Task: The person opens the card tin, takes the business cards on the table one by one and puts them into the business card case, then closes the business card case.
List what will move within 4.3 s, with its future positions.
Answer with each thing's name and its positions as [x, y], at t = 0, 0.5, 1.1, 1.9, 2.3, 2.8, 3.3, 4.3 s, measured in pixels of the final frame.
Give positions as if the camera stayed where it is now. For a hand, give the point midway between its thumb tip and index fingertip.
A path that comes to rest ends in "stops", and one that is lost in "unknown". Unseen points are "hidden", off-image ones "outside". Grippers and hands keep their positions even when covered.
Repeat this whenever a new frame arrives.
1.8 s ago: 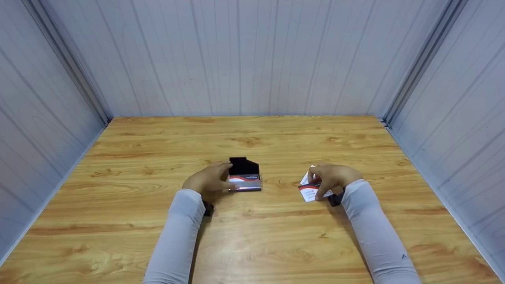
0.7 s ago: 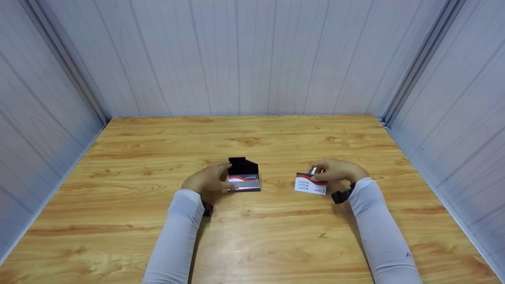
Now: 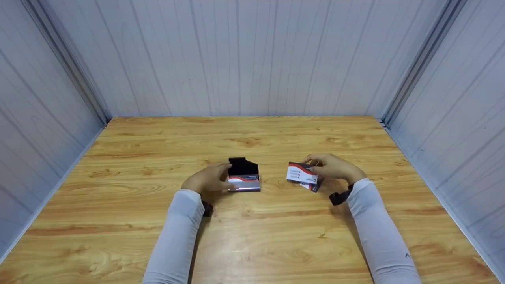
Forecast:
white, red and black business card: [302, 174] [295, 169] [280, 166] [248, 170] [243, 171] [243, 174] [243, 178] [243, 178]
right hand: [303, 165] [297, 161] [283, 159] [253, 162] [248, 164] [248, 167] [248, 175] [250, 171]

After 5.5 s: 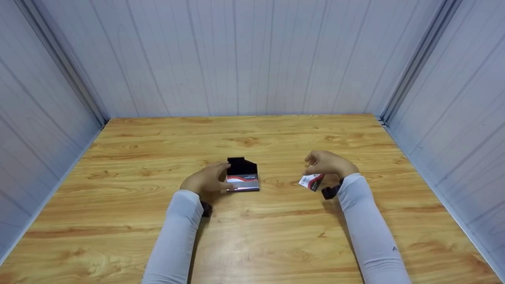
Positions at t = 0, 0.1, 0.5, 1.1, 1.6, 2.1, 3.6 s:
white, red and black business card: [312, 180] [312, 180] [312, 178] [311, 178] [311, 176] [304, 171] [280, 158]
right hand: [302, 165] [305, 167] [311, 180] [310, 180] [306, 169] [308, 160] [287, 151]

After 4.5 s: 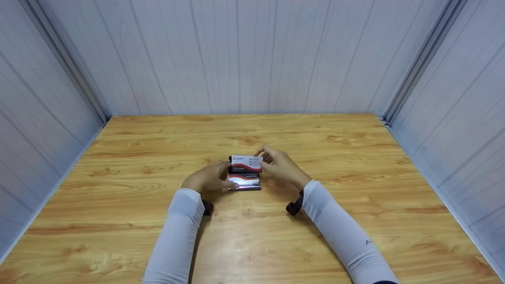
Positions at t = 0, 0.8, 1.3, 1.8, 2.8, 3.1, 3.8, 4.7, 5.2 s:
white, red and black business card: [247, 164] [244, 172] [243, 177] [244, 178] [243, 177] [243, 177] [243, 177] hidden hidden
right hand: [254, 158] [251, 167] [250, 173] [251, 174] [257, 179] [256, 179] [257, 179] [252, 170] [253, 171]

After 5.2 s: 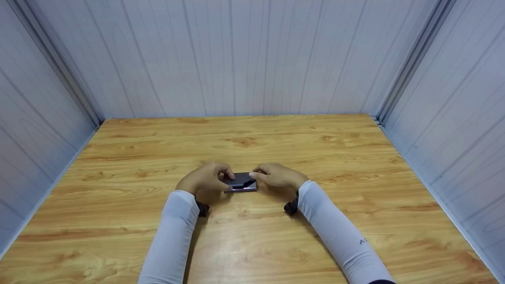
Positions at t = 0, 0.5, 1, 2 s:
right hand: [248, 172] [249, 174] [248, 180] [257, 181]

